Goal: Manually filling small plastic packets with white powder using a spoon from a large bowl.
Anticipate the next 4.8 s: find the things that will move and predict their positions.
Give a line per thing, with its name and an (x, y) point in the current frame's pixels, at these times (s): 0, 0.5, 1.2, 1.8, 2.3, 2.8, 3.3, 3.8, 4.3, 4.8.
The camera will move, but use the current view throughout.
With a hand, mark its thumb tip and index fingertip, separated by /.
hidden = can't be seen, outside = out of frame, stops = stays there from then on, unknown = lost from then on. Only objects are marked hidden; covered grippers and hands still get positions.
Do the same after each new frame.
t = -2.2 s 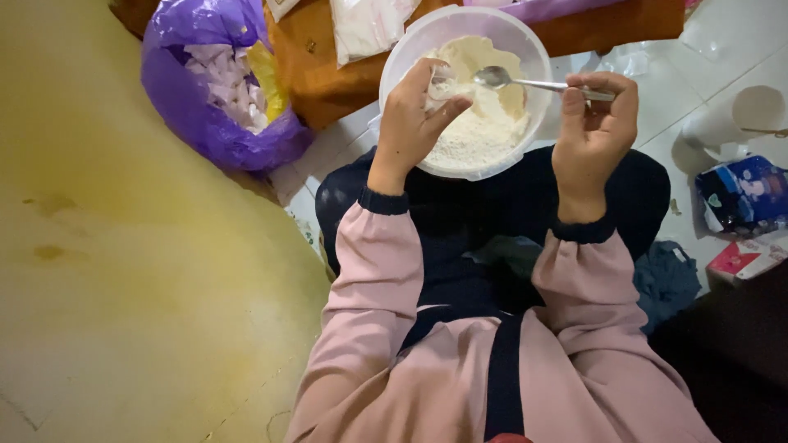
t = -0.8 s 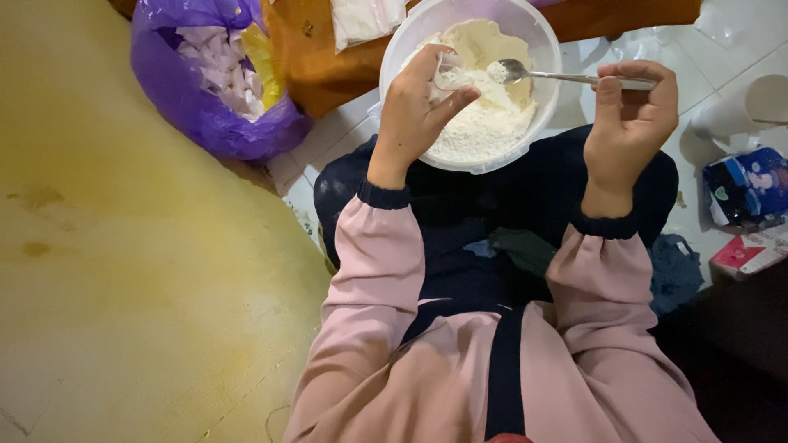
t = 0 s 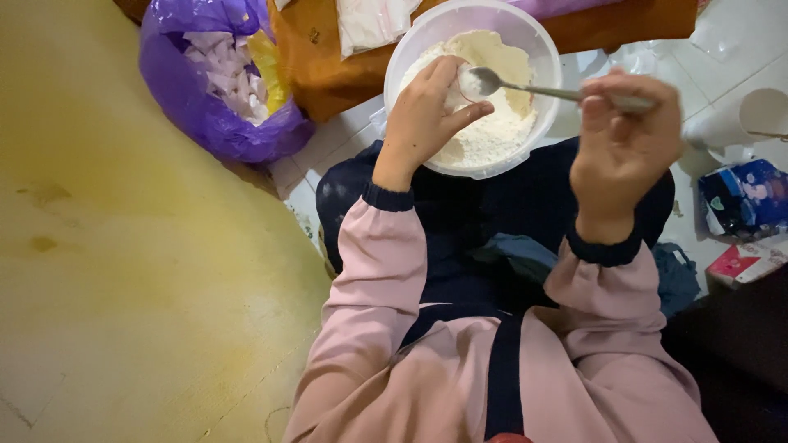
metal spoon: (552, 92) (520, 104) (511, 80) (515, 82) (516, 82) (515, 84) (514, 83) (512, 92) stops
right hand: (593, 98)/(607, 85) (564, 136)/(568, 136) (534, 86)/(529, 81) (534, 86)/(531, 81) (534, 86)/(529, 80) (535, 87)/(529, 81) (534, 87)/(529, 83) (533, 88)/(527, 85) stops

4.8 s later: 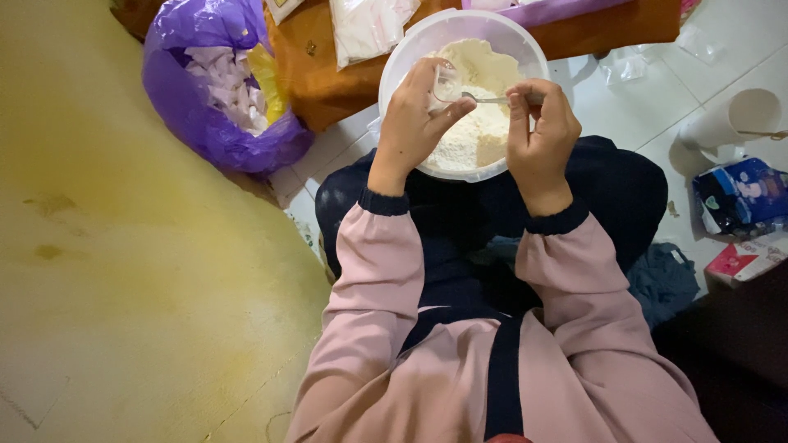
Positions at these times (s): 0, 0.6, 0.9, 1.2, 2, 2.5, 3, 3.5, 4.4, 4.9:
metal spoon: (500, 100) (507, 100) (525, 99) (567, 95) (538, 96) (509, 107) (530, 94) (518, 98) (518, 102) (522, 104)
left hand: (472, 101)/(450, 74) (471, 102)/(449, 73) (471, 103)/(448, 73) (471, 104)/(449, 73) (484, 110)/(452, 95) (478, 103)/(455, 86) (476, 103)/(454, 85) (469, 98)/(448, 66) (471, 103)/(450, 79) (472, 105)/(451, 78)
right hand: (516, 92)/(515, 90) (518, 90)/(521, 87) (551, 89)/(559, 85) (611, 83)/(615, 85) (581, 94)/(591, 85) (556, 138)/(562, 137) (552, 89)/(552, 85) (534, 97)/(540, 91) (530, 99)/(536, 92) (537, 96)/(542, 92)

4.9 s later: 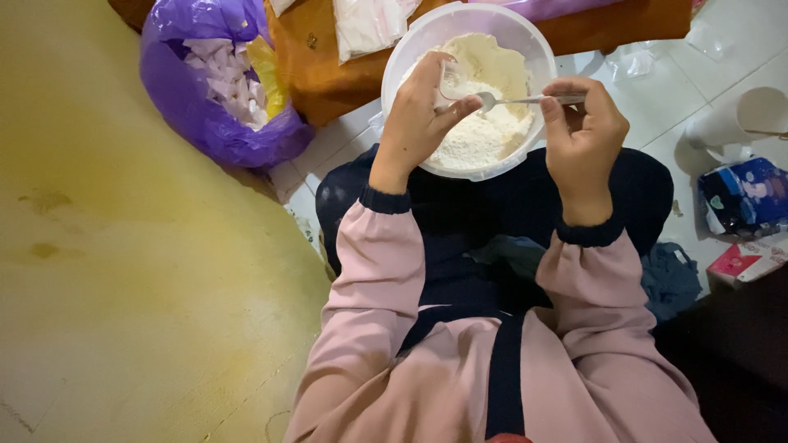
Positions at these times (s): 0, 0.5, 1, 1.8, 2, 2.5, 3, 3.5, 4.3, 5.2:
metal spoon: (529, 100) (573, 85) (590, 79) (527, 104) (557, 88) (542, 100) (533, 114) (561, 105) (593, 92) (587, 85)
right hand: (545, 92)/(551, 87) (611, 80)/(620, 77) (638, 80)/(657, 73) (579, 143)/(577, 139) (616, 119)/(619, 111) (574, 102)/(568, 96) (557, 106)/(553, 104) (597, 95)/(601, 93) (650, 90)/(661, 85) (643, 84)/(654, 75)

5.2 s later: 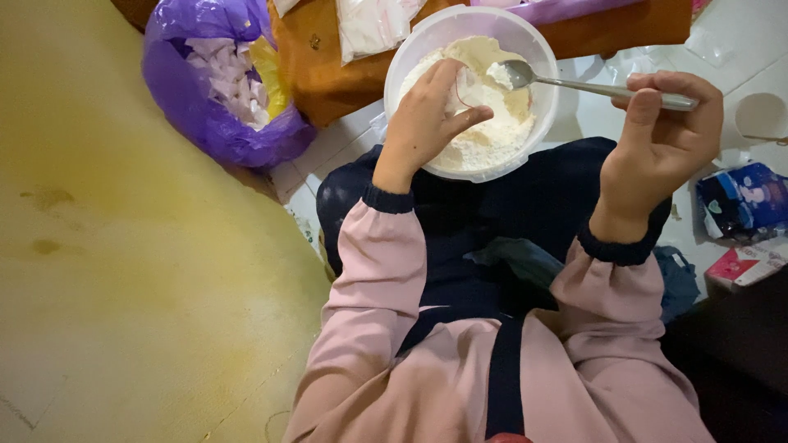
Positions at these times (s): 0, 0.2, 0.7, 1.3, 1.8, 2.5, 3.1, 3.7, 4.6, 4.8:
metal spoon: (591, 87) (591, 94) (595, 87) (522, 104) (550, 92) (533, 108) (580, 96) (592, 93) (616, 61) (613, 58)
left hand: (492, 107)/(463, 84) (491, 105)/(462, 80) (491, 107)/(462, 83) (490, 103)/(463, 85) (475, 91)/(461, 78) (490, 107)/(461, 81) (488, 107)/(460, 76) (489, 107)/(460, 80) (483, 111)/(456, 78) (480, 106)/(455, 84)
right hand: (647, 87)/(658, 79) (647, 88)/(654, 85) (655, 81)/(660, 81) (566, 113)/(571, 104) (603, 126)/(604, 120) (555, 97)/(549, 95) (634, 80)/(631, 80) (649, 78)/(646, 80) (679, 36)/(674, 41) (668, 32)/(671, 34)

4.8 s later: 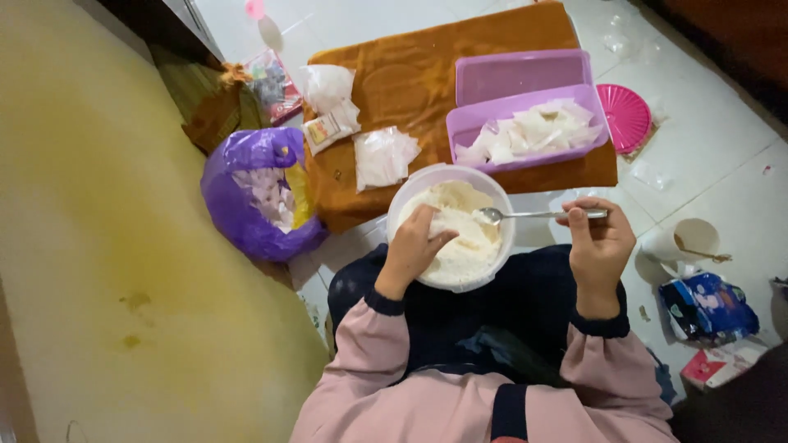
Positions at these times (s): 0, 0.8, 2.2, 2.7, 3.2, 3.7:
metal spoon: (542, 214) (547, 191) (475, 210) (514, 199) (486, 216) hidden
small clear plastic packet: (442, 223) (448, 222) (454, 211) (445, 206) (445, 206) (457, 214)
left hand: (456, 234)/(439, 215) (465, 233)/(448, 209) (472, 219)/(451, 199) (461, 213)/(442, 198) (461, 211)/(443, 197) (470, 228)/(452, 203)
right hand: (573, 203)/(576, 203) (583, 178)/(585, 175) (487, 202)/(490, 204) (543, 212)/(535, 203) (487, 220)/(485, 217) (458, 225)/(465, 216)

